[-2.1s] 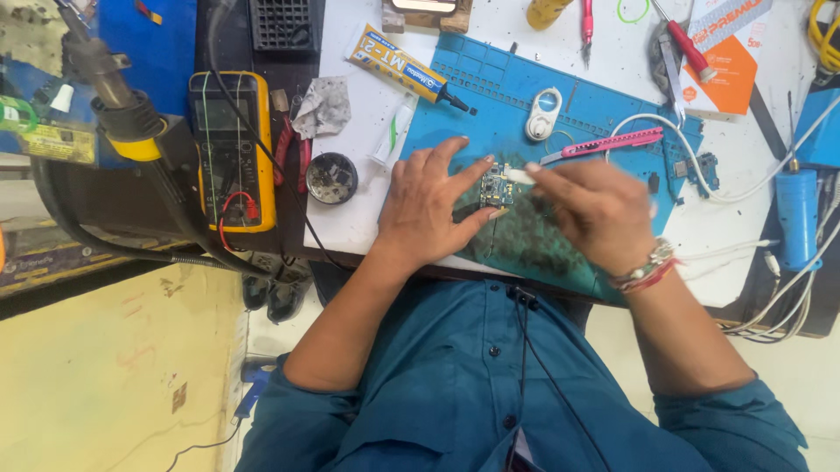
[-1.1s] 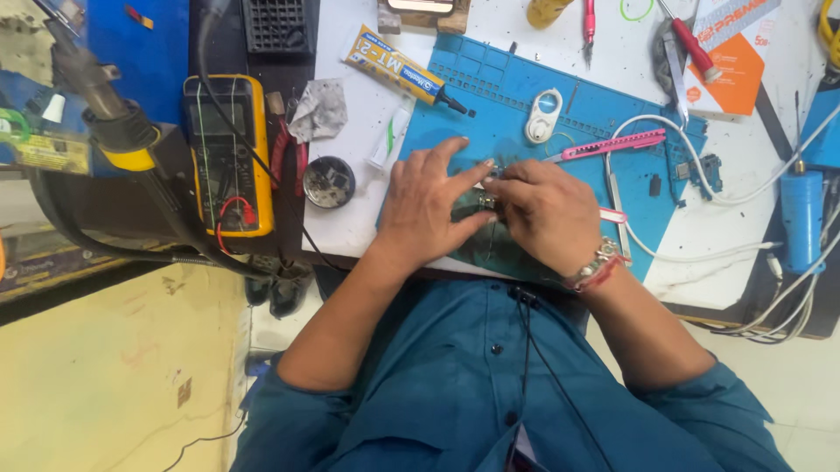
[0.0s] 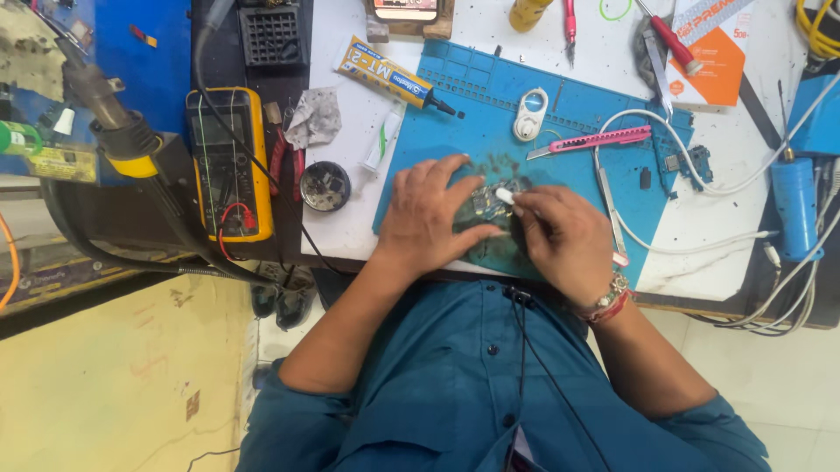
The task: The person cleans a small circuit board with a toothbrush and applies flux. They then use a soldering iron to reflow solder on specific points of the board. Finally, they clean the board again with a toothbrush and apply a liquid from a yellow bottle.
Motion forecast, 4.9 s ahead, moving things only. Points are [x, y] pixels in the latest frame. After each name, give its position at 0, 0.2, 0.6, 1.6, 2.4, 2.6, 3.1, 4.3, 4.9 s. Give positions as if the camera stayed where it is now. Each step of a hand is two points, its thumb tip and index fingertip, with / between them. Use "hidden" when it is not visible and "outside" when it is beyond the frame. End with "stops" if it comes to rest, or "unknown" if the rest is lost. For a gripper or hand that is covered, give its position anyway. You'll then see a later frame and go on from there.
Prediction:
white and pink toothbrush: [562, 228] [581, 215] [584, 201] [558, 204] [588, 195] [561, 194] [574, 183] [560, 208] [560, 205]
left hand: [494, 232]/[479, 180] [491, 227]/[485, 189] [489, 228]/[488, 192] [490, 228]/[489, 191] [489, 222]/[478, 187] [490, 223]/[475, 188] [484, 217]/[472, 183] stops
right hand: [522, 208]/[521, 199] [536, 205]/[527, 196] [538, 211]/[519, 203] [523, 218]/[506, 208] [528, 207]/[517, 198] [526, 205]/[509, 195] [524, 200]/[513, 190] [514, 202]/[506, 196] [513, 200]/[505, 193]

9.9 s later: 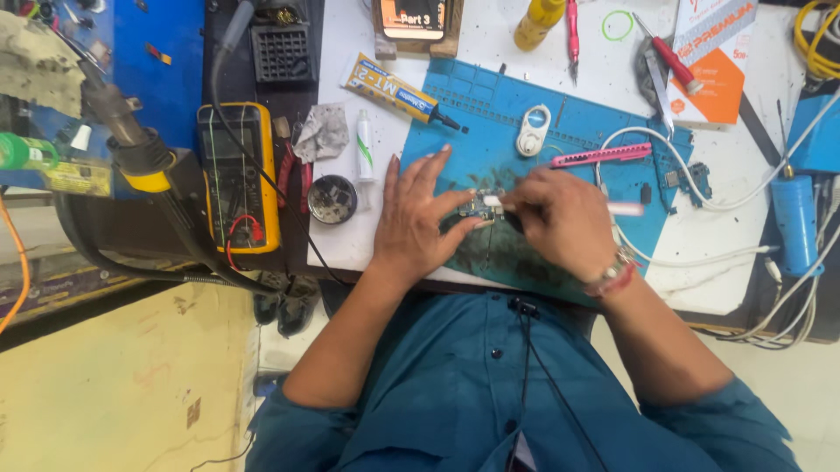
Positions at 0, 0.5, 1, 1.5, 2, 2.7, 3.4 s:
white and pink toothbrush: [563, 205] [564, 184] [547, 184] [559, 180] [584, 190] [539, 196] [592, 232]
right hand: [517, 205]/[508, 201] [520, 204]/[507, 198] [506, 201]/[497, 197] [514, 200]/[505, 194] [534, 202]/[517, 198] [508, 215]/[497, 210] [551, 213]/[547, 204]

